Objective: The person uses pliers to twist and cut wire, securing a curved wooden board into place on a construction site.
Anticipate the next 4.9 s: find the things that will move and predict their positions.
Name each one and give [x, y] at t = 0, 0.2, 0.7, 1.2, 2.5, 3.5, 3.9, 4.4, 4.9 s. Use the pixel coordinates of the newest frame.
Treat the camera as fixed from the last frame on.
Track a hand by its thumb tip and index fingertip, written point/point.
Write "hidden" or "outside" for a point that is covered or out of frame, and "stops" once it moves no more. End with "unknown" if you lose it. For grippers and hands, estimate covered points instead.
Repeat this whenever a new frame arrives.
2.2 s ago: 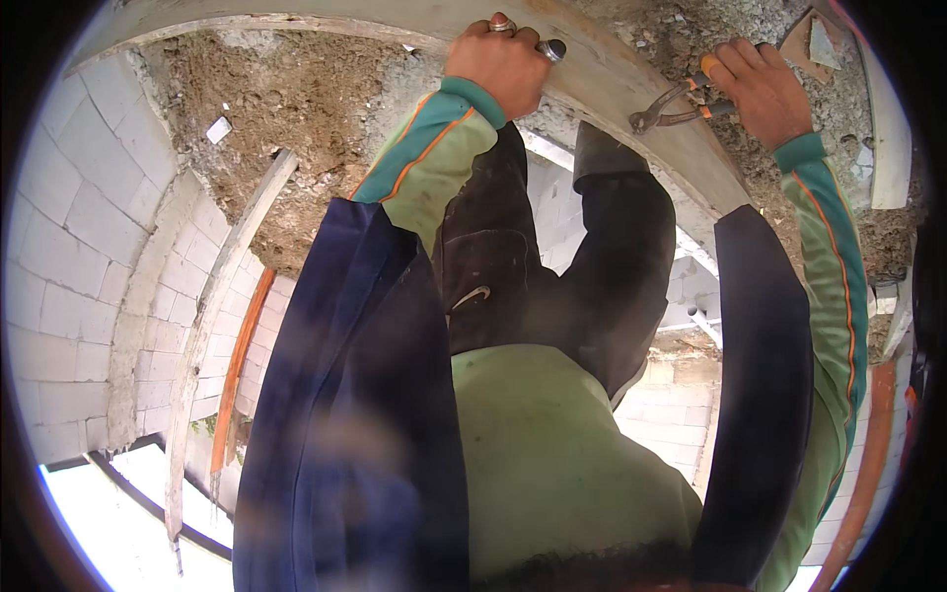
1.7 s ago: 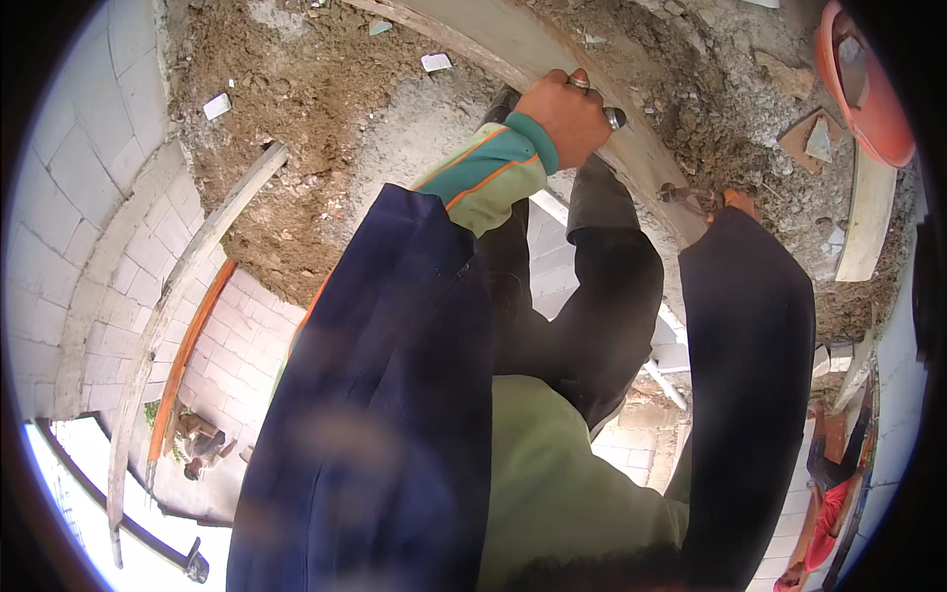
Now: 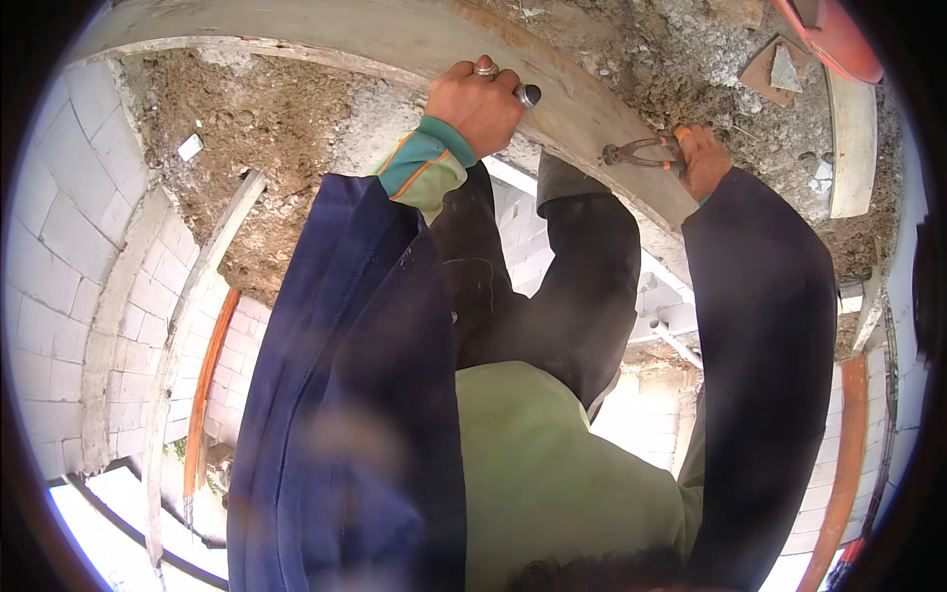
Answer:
long wooden board: [533, 77] [537, 87] [534, 99] [535, 100] [534, 105] [538, 101] [534, 106] [534, 76] [551, 78]
pliers with orange and black handles: [656, 152] [645, 98] [658, 119] [659, 120] [654, 124] [663, 127] [658, 136] [789, 148] [824, 105]
left hand: [493, 111]/[502, 95] [500, 108]/[505, 91] [493, 113]/[500, 97] [508, 107]/[513, 91] [507, 105]/[517, 93] [513, 98]/[516, 89] [508, 106]/[518, 94] [498, 111]/[510, 97] [522, 80]/[524, 68]
right hand: [684, 157]/[677, 131] [678, 69]/[660, 52] [695, 103]/[678, 82] [689, 96]/[666, 75] [692, 111]/[685, 93] [713, 113]/[686, 90] [699, 121]/[686, 102] [775, 162]/[772, 151] [806, 122]/[792, 97]

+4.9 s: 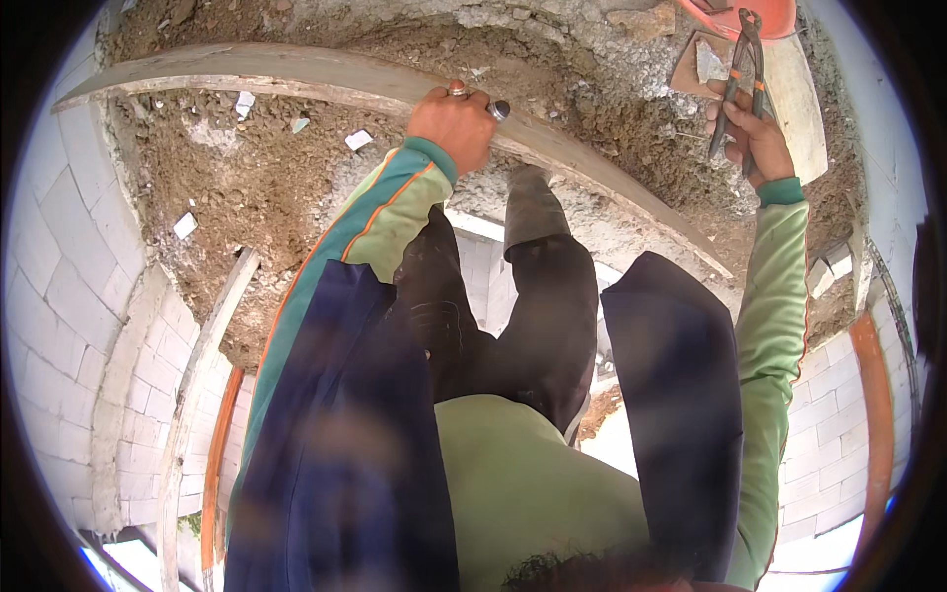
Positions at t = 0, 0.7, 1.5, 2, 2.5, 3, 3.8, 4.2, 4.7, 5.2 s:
long wooden board: [496, 130] [500, 140] [500, 154] [507, 149] [511, 149] [514, 144] [499, 137] [501, 133] [511, 140] [508, 153]
pliers with orange and black handles: [744, 81] [620, 139] [629, 180] [628, 138] [623, 137] [648, 158] [624, 135] [634, 160] [642, 186] [603, 132]
left hand: [471, 137]/[471, 126] [473, 142]/[469, 135] [480, 152]/[474, 147] [480, 138]/[472, 132] [479, 139]/[473, 134] [482, 133]/[476, 127] [469, 140]/[466, 128] [472, 141]/[471, 125] [473, 140]/[470, 135] [475, 148]/[471, 141]
right hand: [731, 104]/[714, 86] [657, 113]/[613, 89] [654, 167]/[640, 149] [661, 104]/[623, 93] [657, 97]/[625, 89] [666, 143]/[654, 125] [655, 122]/[642, 103] [666, 161]/[655, 138] [653, 185]/[651, 165] [626, 96]/[606, 81]

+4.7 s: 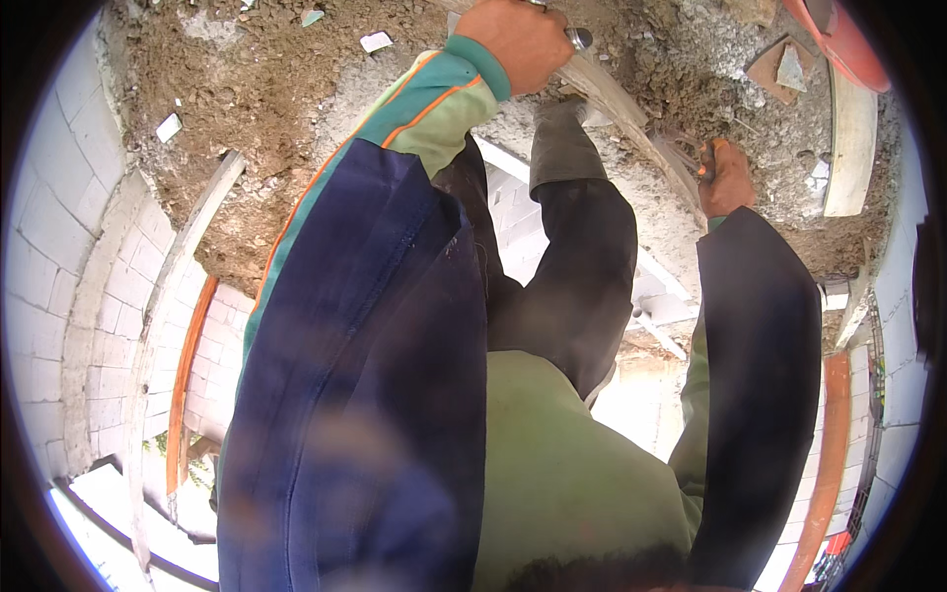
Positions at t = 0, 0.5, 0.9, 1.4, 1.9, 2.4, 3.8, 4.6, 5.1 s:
long wooden board: [577, 70] [569, 82] [566, 73] [563, 67] [562, 57] [585, 46] outside [565, 58] [818, 84]
pliers with orange and black handles: [691, 160] [680, 93] [684, 109] [688, 111] [770, 138] [777, 53] [699, 70] [708, 198] [808, 328]
left hand: [532, 57]/[528, 51] [532, 67]/[528, 58] [533, 61]/[528, 52] [526, 67]/[528, 52] [524, 54]/[536, 36] [554, 36]/[555, 27] unknown
right hand: [702, 162]/[706, 141] [716, 67]/[699, 43] [718, 104]/[707, 79] [717, 107]/[709, 86] [758, 149]/[764, 143] [753, 69]/[735, 57] [662, 78]/[697, 71] [725, 230]/[743, 216] [801, 318]/[804, 316]

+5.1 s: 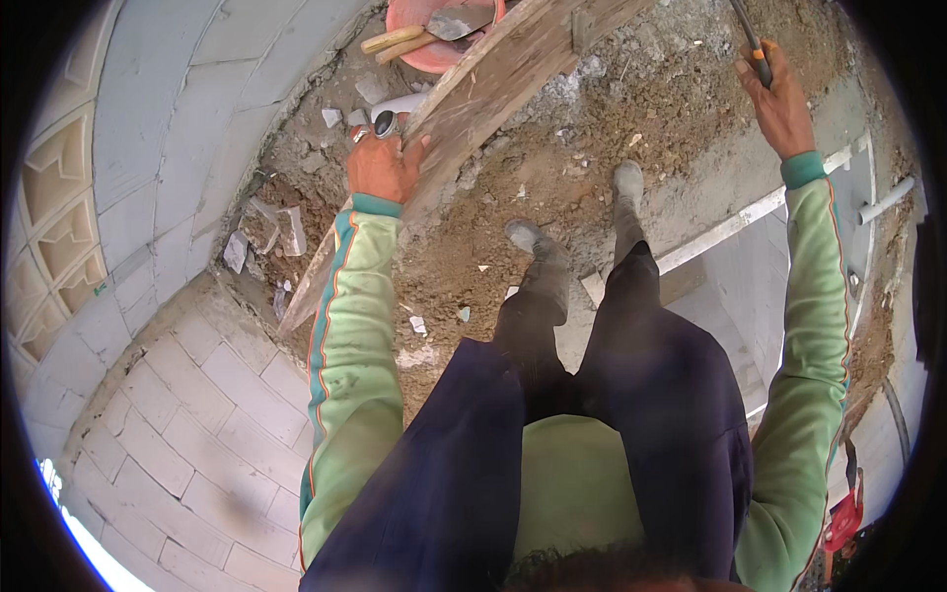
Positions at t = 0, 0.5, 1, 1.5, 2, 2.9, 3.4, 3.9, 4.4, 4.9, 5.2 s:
long wooden board: [511, 67] [526, 64] [524, 53] [518, 60] [508, 84] [493, 110] [482, 121] [474, 112] [479, 119] [477, 117] [466, 122]
pliers with orange and black handles: [752, 44] [559, 226] [549, 191] [537, 191] [521, 172] [581, 129] [568, 135] [502, 155] [575, 155] [578, 139] [529, 166]
left hand: [421, 153]/[398, 147] [421, 163]/[394, 159] [412, 169]/[388, 157] [423, 178]/[397, 170] [432, 183]/[405, 172] [436, 187]/[413, 165] [432, 186]/[408, 167] [436, 177]/[407, 170] [434, 186]/[414, 163] [428, 191]/[413, 167] [424, 197]/[408, 174]
right hand: [738, 60]/[743, 48] [545, 237]/[550, 231] [537, 207]/[538, 199] [538, 217]/[529, 192] [536, 217]/[511, 183] [600, 152]/[581, 143] [572, 172]/[562, 161] [489, 184]/[499, 165] [611, 178]/[563, 160] [611, 166]/[561, 169] [534, 206]/[489, 186]

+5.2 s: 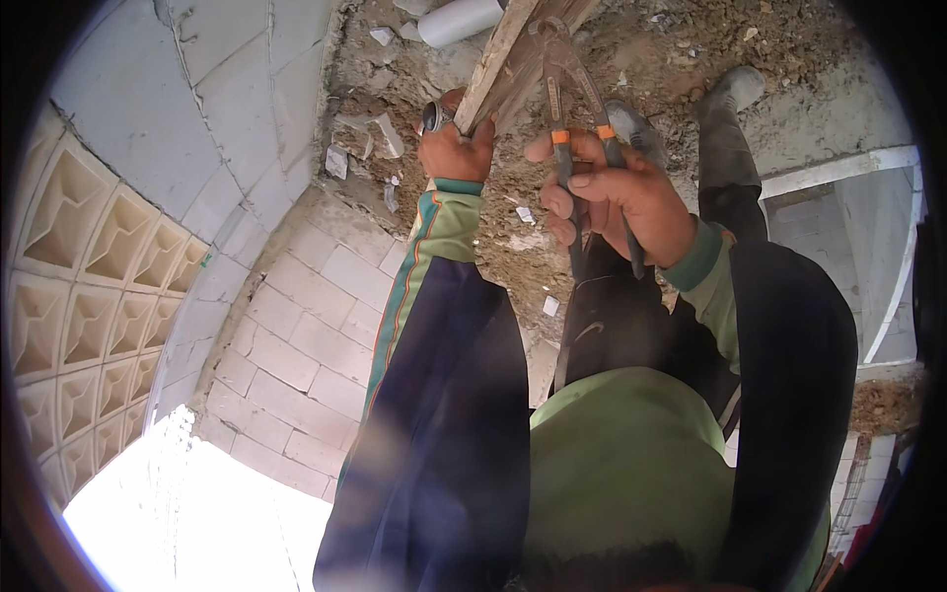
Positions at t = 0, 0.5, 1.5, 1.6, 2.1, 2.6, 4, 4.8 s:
long wooden board: [525, 33] [554, 7] [546, 21] [541, 22] [537, 20] [531, 28] [571, 19] [646, 17]
pliers with orange and black handles: [580, 126] [653, 75] [573, 72] [561, 70] [657, 21] [636, 35] [650, 183] [675, 184]
left hand: [491, 125]/[468, 103] [502, 108]/[473, 105] [501, 108]/[474, 95] [503, 108]/[476, 97] [483, 97]/[452, 98] [496, 101]/[459, 118] [523, 125]/[502, 108] [563, 150]/[561, 123]
right hand: [582, 186]/[531, 154] [656, 121]/[653, 81] [543, 104]/[556, 74] [527, 100]/[543, 70] [669, 42]/[643, 1] [655, 50]/outside [636, 187]/[640, 176] [659, 176]/[654, 182]

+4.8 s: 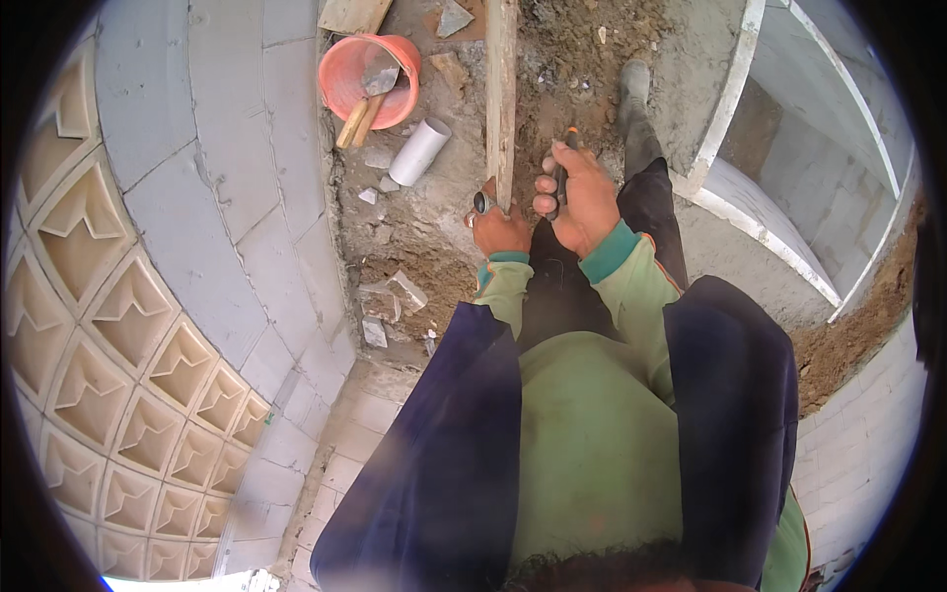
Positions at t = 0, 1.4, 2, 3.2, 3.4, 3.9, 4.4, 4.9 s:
long wooden board: [502, 74] [501, 74] [488, 75] [471, 83] [481, 81] [480, 88] [470, 81] [485, 85]
pliers with orange and black handles: [568, 145] [635, 162] [560, 143] [620, 81] [596, 115] [572, 172] [565, 112] [599, 169]
left hand: [514, 201]/[501, 182] [501, 202]/[487, 181] [499, 204]/[484, 179] [484, 204]/[462, 182] [489, 202]/[468, 179] [486, 203]/[467, 177] [479, 199]/[457, 175] [490, 202]/[471, 177]
right hand: [554, 148]/[556, 155] [594, 147]/[599, 152] [552, 156]/[553, 152] [595, 135]/[595, 96] [568, 176]/[584, 136] [560, 177]/[564, 149] [575, 145]/[584, 113] [564, 154]/[561, 165]

